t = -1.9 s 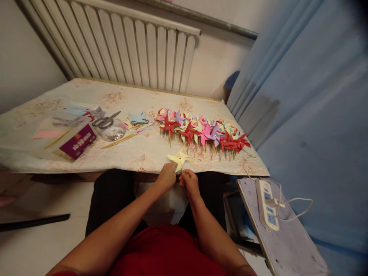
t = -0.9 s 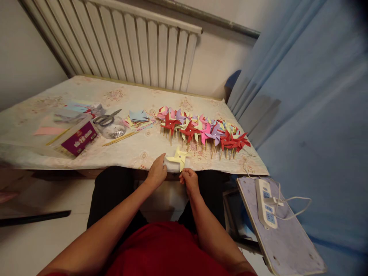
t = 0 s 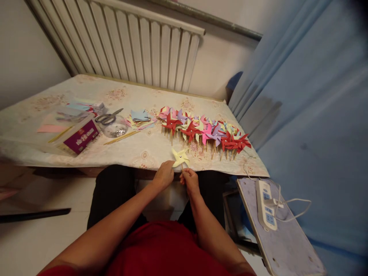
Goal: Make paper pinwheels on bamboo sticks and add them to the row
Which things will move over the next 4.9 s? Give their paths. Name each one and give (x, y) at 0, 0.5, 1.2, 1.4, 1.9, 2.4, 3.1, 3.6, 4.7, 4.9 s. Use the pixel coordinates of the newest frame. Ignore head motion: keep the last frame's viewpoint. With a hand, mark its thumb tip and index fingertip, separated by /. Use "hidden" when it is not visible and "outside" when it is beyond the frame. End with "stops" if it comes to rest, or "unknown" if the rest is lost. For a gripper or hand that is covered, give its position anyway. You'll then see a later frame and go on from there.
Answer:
left hand: (171, 170)/(176, 164) (175, 170)/(179, 170) (168, 169)/(170, 161) (165, 163)/(165, 154) (167, 165)/(170, 158) (171, 168)/(174, 163) (176, 170)/(180, 169) (177, 171)/(181, 169) (164, 158)/(166, 157) (161, 156)/(164, 156)

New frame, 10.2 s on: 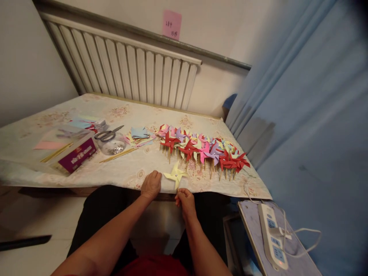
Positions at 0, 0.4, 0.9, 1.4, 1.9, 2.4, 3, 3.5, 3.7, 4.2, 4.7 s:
pale yellow paper pinwheel: (177, 176) (176, 176) (176, 176) (176, 176) (176, 176) (175, 175) (177, 176) (179, 169) (179, 165) stops
left hand: (158, 179)/(159, 179) (158, 178)/(160, 179) (158, 178)/(160, 179) (158, 179)/(160, 179) (158, 179)/(160, 179) (159, 178)/(160, 179) (159, 179)/(160, 180) (159, 175)/(161, 176) (161, 173)/(162, 174) (164, 170)/(167, 172) (162, 165)/(165, 167)
right hand: (178, 192)/(178, 192) (178, 192)/(178, 192) (178, 192)/(178, 192) (178, 192)/(178, 192) (177, 191)/(178, 192) (177, 191)/(177, 193) (177, 192)/(178, 192) (180, 184)/(181, 185) (180, 180)/(181, 180) (178, 177)/(179, 179) (177, 176)/(179, 178)

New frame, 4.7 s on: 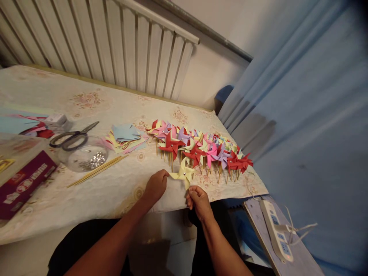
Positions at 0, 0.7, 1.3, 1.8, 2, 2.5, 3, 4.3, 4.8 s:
pale yellow paper pinwheel: (185, 173) (183, 173) (183, 173) (183, 173) (183, 172) (181, 173) (175, 170) (171, 169) (170, 169)
left hand: (165, 177)/(169, 177) (168, 174)/(172, 171) (169, 175)/(174, 174) (173, 177)/(176, 179) (174, 179)/(177, 183) (176, 180)/(176, 186) (174, 176)/(173, 177) (175, 180)/(175, 178) (176, 180)/(174, 179)
right hand: (188, 190)/(188, 190) (188, 190)/(188, 191) (188, 190)/(188, 190) (188, 191)/(189, 191) (188, 191)/(189, 191) (187, 190)/(187, 192) (182, 188)/(183, 188) (176, 187)/(177, 187) (174, 188)/(176, 186)

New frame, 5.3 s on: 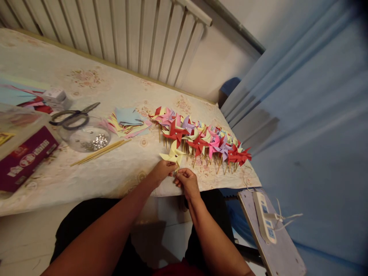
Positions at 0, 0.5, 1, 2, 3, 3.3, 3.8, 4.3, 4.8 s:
pale yellow paper pinwheel: (173, 155) (173, 154) (173, 154) (174, 155) (196, 154) (190, 151) (186, 147) stops
right hand: (176, 174)/(178, 173) (176, 174)/(177, 173) (176, 175)/(176, 173) (175, 172)/(176, 174) (190, 169)/(189, 171) (188, 166)/(187, 168) (186, 162)/(184, 165) (184, 160)/(182, 161) (185, 160)/(182, 162)

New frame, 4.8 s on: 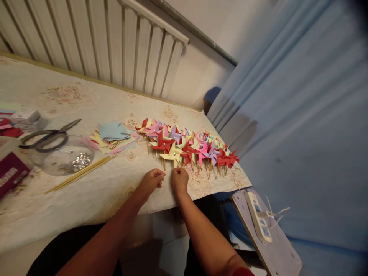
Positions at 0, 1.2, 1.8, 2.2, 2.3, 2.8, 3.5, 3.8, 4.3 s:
pale yellow paper pinwheel: (174, 156) (172, 157) (173, 157) (170, 157) (169, 157) (160, 162) (145, 158) (126, 156) (110, 155)
red paper pinwheel: (162, 144) (162, 144) (162, 144) (162, 144) (162, 144) (162, 144) (162, 144) (162, 144) (133, 163)
left hand: (166, 176)/(165, 176) (165, 178)/(165, 177) (165, 178)/(165, 177) (163, 176)/(163, 175) (160, 173)/(160, 172) (158, 171)/(157, 170) (154, 173)/(153, 174) (139, 168)/(136, 172) (125, 168)/(123, 171)
right hand: (176, 170)/(173, 173) (175, 173)/(172, 176) (176, 173)/(173, 176) (175, 174)/(172, 175) (175, 173)/(172, 174) (173, 175)/(170, 176) (153, 175)/(153, 177) (157, 170)/(156, 170) (163, 170)/(161, 168)

